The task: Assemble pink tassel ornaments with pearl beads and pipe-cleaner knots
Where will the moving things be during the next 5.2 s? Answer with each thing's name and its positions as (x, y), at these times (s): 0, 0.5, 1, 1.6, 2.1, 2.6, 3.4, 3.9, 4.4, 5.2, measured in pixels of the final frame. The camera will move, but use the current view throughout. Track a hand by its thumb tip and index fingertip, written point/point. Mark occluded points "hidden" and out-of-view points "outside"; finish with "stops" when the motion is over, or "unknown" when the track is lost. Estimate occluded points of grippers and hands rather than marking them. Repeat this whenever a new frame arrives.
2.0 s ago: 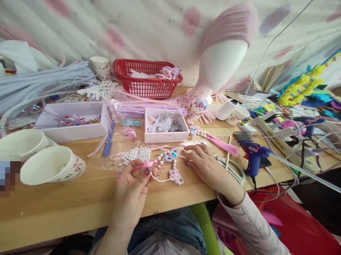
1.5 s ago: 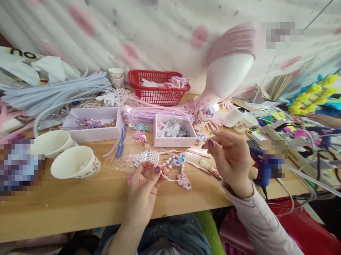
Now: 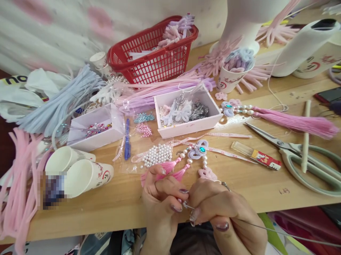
needle with white thread: (190, 207) (190, 198) (190, 198) (190, 195) (191, 196) (191, 199) (189, 201) (190, 200) (191, 200) (196, 190)
left hand: (181, 202)/(166, 174) (178, 194)/(165, 168) (186, 194)/(166, 167) (183, 188)/(161, 164) (180, 191)/(161, 163) (187, 197)/(161, 162) (185, 201)/(159, 161) (185, 197)/(159, 159) (184, 197)/(161, 159) (189, 189)/(162, 159)
right hand: (214, 223)/(191, 223) (211, 216)/(191, 213) (209, 216)/(191, 213) (214, 202)/(193, 210) (215, 205)/(194, 213) (213, 206)/(193, 216) (213, 209)/(195, 218) (211, 205)/(193, 215) (212, 203)/(195, 214) (203, 185)/(197, 188)

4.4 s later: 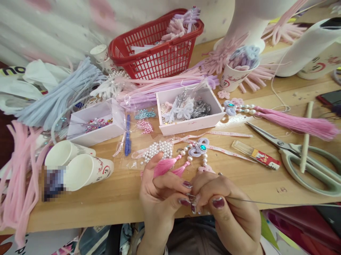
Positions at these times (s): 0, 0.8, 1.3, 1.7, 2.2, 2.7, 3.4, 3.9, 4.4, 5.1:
needle with white thread: (192, 196) (196, 186) (195, 185) (199, 185) (200, 186) (198, 188) stops
left hand: (185, 193)/(162, 155) (190, 185)/(163, 155) (188, 182)/(163, 156) (186, 182)/(163, 156) (181, 177)/(160, 157) (182, 182)/(160, 160) (192, 187)/(164, 162) (188, 190)/(163, 162) (190, 192)/(166, 161) (180, 193)/(180, 191)
right hand: (213, 199)/(195, 209) (204, 182)/(198, 184) (203, 181)/(198, 185) (206, 178)/(200, 188) (211, 179)/(205, 187) (209, 180)/(201, 186) (209, 178)/(202, 185) (210, 179)/(200, 186) (208, 178)/(202, 186) (209, 180)/(201, 190)

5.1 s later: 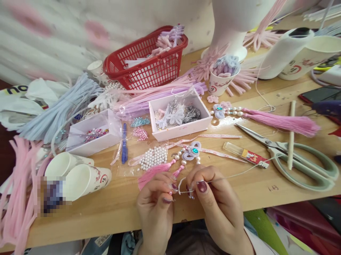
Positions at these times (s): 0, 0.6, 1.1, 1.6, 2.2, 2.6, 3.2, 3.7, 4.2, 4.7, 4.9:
left hand: (170, 196)/(171, 194) (173, 195)/(173, 194) (180, 192)/(172, 188) (181, 193)/(178, 190) (183, 195)/(179, 191) (184, 196)/(179, 192) (183, 199)/(178, 194) (184, 199)/(179, 196) (184, 199)/(180, 195) (185, 195)/(182, 194) (188, 197)/(184, 195)

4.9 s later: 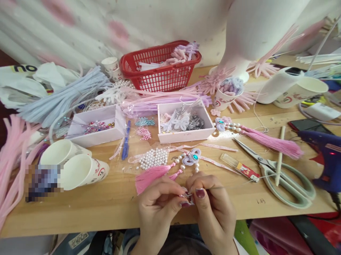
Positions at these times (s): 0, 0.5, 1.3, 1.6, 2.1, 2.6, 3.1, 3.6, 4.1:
pink double-tassel ornament with pearls, lilac knot and cord: (187, 163) (184, 166) (184, 174) (186, 175) (190, 178) (195, 182) (196, 184) (195, 190) (212, 209)
needle with white thread: (189, 196) (185, 193) (244, 151) (243, 148) hidden hidden hidden hidden hidden
left hand: (186, 198)/(184, 196) (191, 195)/(184, 191) (162, 183)/(165, 182) (163, 184)/(166, 180) (192, 200)/(189, 202) (201, 212)/(197, 213) (202, 213)/(192, 218) (134, 225)/(146, 207) (146, 204)/(149, 194)
right hand: (197, 189)/(190, 197) (194, 185)/(186, 197) (242, 156)/(252, 179) (233, 154)/(247, 173) (213, 215)/(198, 193) (206, 223)/(201, 223) (209, 214)/(203, 222) (218, 187)/(214, 187) (223, 177)/(223, 174)

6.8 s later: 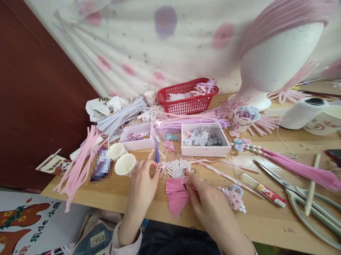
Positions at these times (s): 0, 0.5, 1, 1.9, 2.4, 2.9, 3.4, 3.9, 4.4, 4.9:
pink double-tassel ornament with pearls, lilac knot and cord: (225, 195) (228, 191) (233, 191) (227, 190) (228, 191) (229, 191) (229, 191) (227, 190) (224, 184) (223, 184)
clear bag of white pearl beads: (177, 168) (178, 171) (180, 171) (185, 170) (187, 168) stops
single white pearl bead: hidden hidden hidden hidden hidden hidden hidden (170, 177) (185, 179) (182, 181)
left hand: (158, 169)/(159, 169) (155, 177)/(161, 171) (160, 183)/(162, 184) (169, 178)/(172, 172) (174, 176)/(182, 171) (176, 174)/(182, 168) (168, 171)/(172, 170) (170, 173)/(171, 192) (187, 177)/(189, 178) (184, 183)/(181, 180)
right hand: (194, 185)/(185, 173) (195, 181)/(187, 179) (197, 178)/(192, 181) (192, 179)/(185, 178) (192, 179)/(185, 177) (192, 181)/(185, 179) (194, 179)/(187, 178) (195, 182)/(189, 182) (192, 189)/(186, 189) (195, 190)/(189, 190)

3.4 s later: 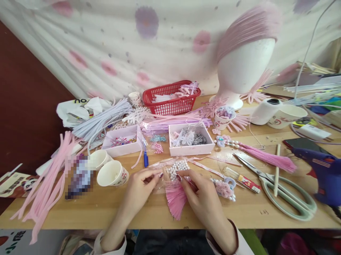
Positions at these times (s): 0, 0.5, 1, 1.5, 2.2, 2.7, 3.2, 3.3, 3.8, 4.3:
pink double-tassel ornament with pearls, lilac knot and cord: (216, 186) (215, 185) (212, 180) (211, 180) (215, 179) (202, 183) (218, 182) (219, 183) (214, 183) (211, 185)
single white pearl bead: hidden (160, 181) (175, 180) (173, 183) (185, 183) (170, 184) hidden hidden hidden (190, 199)
left hand: (157, 174)/(162, 172) (160, 176)/(162, 196) (177, 178)/(179, 179) (175, 185)/(172, 182) (188, 180)/(181, 186) (171, 179)/(174, 186) (195, 183)/(197, 185) (185, 176)/(188, 176) (187, 184)/(188, 186) (191, 199)/(191, 198)
right hand: (184, 179)/(177, 178) (185, 182)/(179, 183) (183, 189)/(177, 190) (185, 189)/(180, 191) (189, 182)/(189, 191) (213, 166)/(209, 185) (205, 180)/(212, 207) (206, 180)/(210, 207) (196, 191)/(190, 198) (192, 206)/(196, 222)

